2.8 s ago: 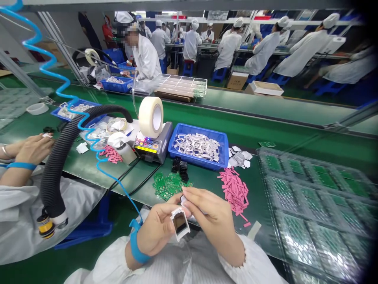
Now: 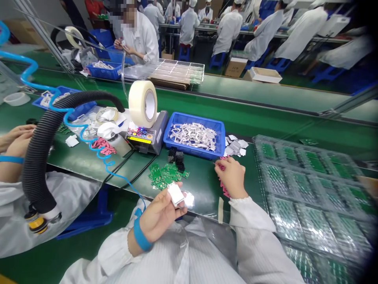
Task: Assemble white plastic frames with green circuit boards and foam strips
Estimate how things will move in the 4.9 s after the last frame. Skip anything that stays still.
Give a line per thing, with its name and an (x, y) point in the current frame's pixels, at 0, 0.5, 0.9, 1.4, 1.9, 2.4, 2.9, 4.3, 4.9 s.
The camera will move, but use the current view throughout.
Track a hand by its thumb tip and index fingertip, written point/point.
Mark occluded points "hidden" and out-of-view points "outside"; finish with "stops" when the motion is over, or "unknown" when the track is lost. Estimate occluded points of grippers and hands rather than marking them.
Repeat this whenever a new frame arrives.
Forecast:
white plastic frame with dark screen: (176, 195) (176, 197) (168, 192) (166, 194) (104, 206) (67, 220) (127, 201) (144, 199) (145, 194)
white backing sheet: (175, 193) (176, 196) (168, 191) (164, 193) hidden hidden hidden hidden hidden
pink foam strip: hidden (184, 194) (173, 200) (170, 195) hidden hidden hidden hidden hidden
left hand: (169, 192)/(178, 183) (171, 194)/(180, 184) (164, 190)/(172, 182) (160, 199)/(160, 180) (101, 208)/(103, 196) (60, 224)/(68, 211) (124, 202)/(130, 191) (138, 198)/(145, 187) (141, 195)/(149, 185)
right hand: (218, 164)/(215, 165) (193, 193)/(188, 199) (178, 197)/(173, 200) (169, 197)/(168, 191) (145, 159)/(146, 161) (148, 144)/(146, 147) (128, 212)/(129, 220) (153, 190)/(152, 186) (147, 191)/(150, 199)

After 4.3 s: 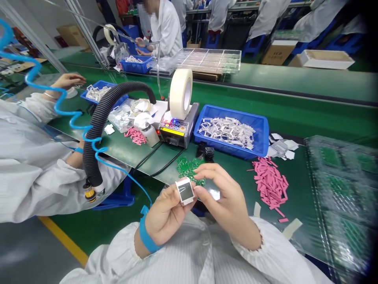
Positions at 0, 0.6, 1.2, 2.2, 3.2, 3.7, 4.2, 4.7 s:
white plastic frame with dark screen: (185, 191) (186, 186) (187, 188) hidden (189, 204) (173, 190) (173, 186) hidden
white backing sheet: hidden hidden hidden hidden (189, 203) (173, 190) (173, 186) hidden
green circuit board: hidden hidden hidden hidden hidden hidden (180, 170) (187, 201)
left hand: (180, 190)/(185, 180) (182, 187)/(187, 178) (184, 188)/(188, 178) (180, 182)/(184, 179) (184, 199)/(192, 190) (170, 183)/(174, 178) (171, 179)/(178, 172) (184, 188)/(200, 187)
right hand: (195, 184)/(194, 180) (189, 184)/(192, 192) (193, 182)/(195, 190) (172, 213)/(168, 186) (196, 207)/(190, 206) (185, 170)/(193, 169) (186, 177)/(183, 168) (205, 197)/(189, 187)

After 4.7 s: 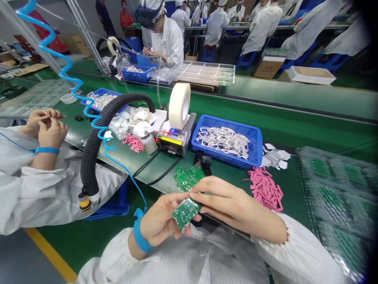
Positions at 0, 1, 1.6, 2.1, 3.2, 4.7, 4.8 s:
green circuit board: (185, 214) (184, 212) (257, 155) (277, 128) (313, 132) hidden hidden
white plastic frame: hidden hidden hidden hidden (204, 208) (123, 209) (133, 216)
left hand: (182, 199)/(197, 197) (173, 197)/(189, 203) (230, 169)/(226, 163) (166, 184)/(166, 179) (203, 207)/(204, 214) (124, 205)/(127, 203) (130, 211)/(138, 208)
right hand: (202, 209)/(187, 198) (193, 198)/(179, 197) (232, 168)/(231, 163) (273, 119)/(272, 118) (201, 200)/(198, 189) (114, 221)/(105, 218) (136, 213)/(127, 210)

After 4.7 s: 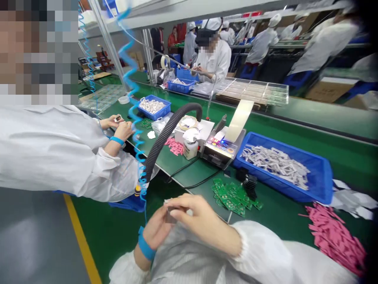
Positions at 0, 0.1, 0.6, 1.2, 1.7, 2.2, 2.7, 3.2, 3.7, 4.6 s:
white plastic frame: (168, 204) (184, 213) (251, 239) (280, 248) (252, 215) (255, 222) (252, 220) (276, 243) (283, 244) (250, 211)
dark glass screen panel: hidden (197, 212) (262, 223) (280, 224) (263, 208) (265, 216) (277, 218) (281, 223) (286, 226) (264, 208)
left hand: (169, 200)/(171, 199) (182, 207)/(188, 207) (248, 230)/(262, 239) (281, 252)/(295, 250) (247, 208)/(261, 215) (250, 213)/(263, 221) (242, 207)/(264, 220) (275, 248)/(290, 243) (287, 251)/(302, 247) (245, 204)/(258, 210)
right hand: (171, 211)/(164, 206) (197, 210)/(189, 204) (266, 215)/(266, 219) (283, 216)/(283, 224) (277, 225)/(276, 234) (261, 224)/(257, 206) (288, 236)/(274, 209) (285, 211)/(286, 220) (289, 215)/(289, 224) (269, 224)/(272, 235)

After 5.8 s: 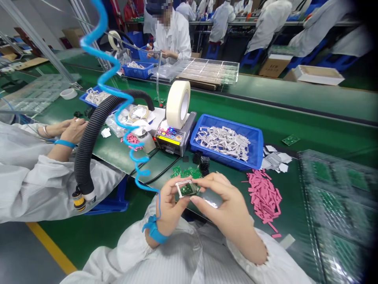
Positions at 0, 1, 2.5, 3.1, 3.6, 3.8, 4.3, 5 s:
white plastic frame: (185, 189) (184, 182) (190, 212) (187, 215) (189, 223) (194, 227) (199, 227) (197, 206)
dark glass screen panel: (189, 189) (184, 182) (189, 212) (186, 213) (189, 221) (192, 224) hidden hidden
white backing sheet: hidden hidden (195, 195) (200, 203) (221, 213) (205, 227) (199, 226) (197, 207)
left hand: (188, 194)/(184, 180) (184, 183)/(185, 176) (185, 215)/(196, 206) (180, 206)/(195, 208) (183, 212)/(202, 219) (188, 207)/(205, 224) (193, 219)/(210, 221) (191, 203)/(206, 197)
right hand: (192, 193)/(191, 184) (216, 184)/(214, 170) (200, 192)/(192, 191) (209, 205)/(202, 199) (231, 225)/(205, 206) (215, 235)/(202, 227) (225, 230)/(209, 209) (219, 202)/(218, 205)

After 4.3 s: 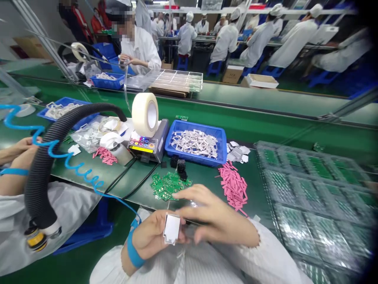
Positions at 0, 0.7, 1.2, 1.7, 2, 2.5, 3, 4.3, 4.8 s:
white plastic frame: (172, 228) (169, 209) (164, 209) (155, 208) (155, 220) (142, 213) (76, 232) (140, 203) (143, 202)
dark glass screen panel: hidden hidden hidden hidden hidden hidden (76, 232) (140, 203) (143, 202)
white backing sheet: (172, 227) (169, 210) (164, 210) (155, 208) (155, 220) hidden hidden hidden hidden
pink foam strip: hidden (180, 204) (163, 199) (155, 197) (159, 208) hidden hidden hidden hidden
left hand: (165, 222)/(182, 220) (163, 206)/(178, 198) (160, 205)/(174, 197) (153, 203)/(164, 207) (150, 208)/(171, 209) (139, 226)/(142, 204) (80, 230)/(78, 223) (138, 200)/(144, 192) (141, 200)/(144, 190)
right hand: (192, 224)/(181, 209) (186, 199)/(185, 203) (172, 195)/(170, 200) (166, 200)/(159, 201) (162, 219)/(151, 204) (137, 219)/(141, 206) (135, 185)/(135, 182) (147, 202)/(148, 210) (148, 193)/(150, 202)

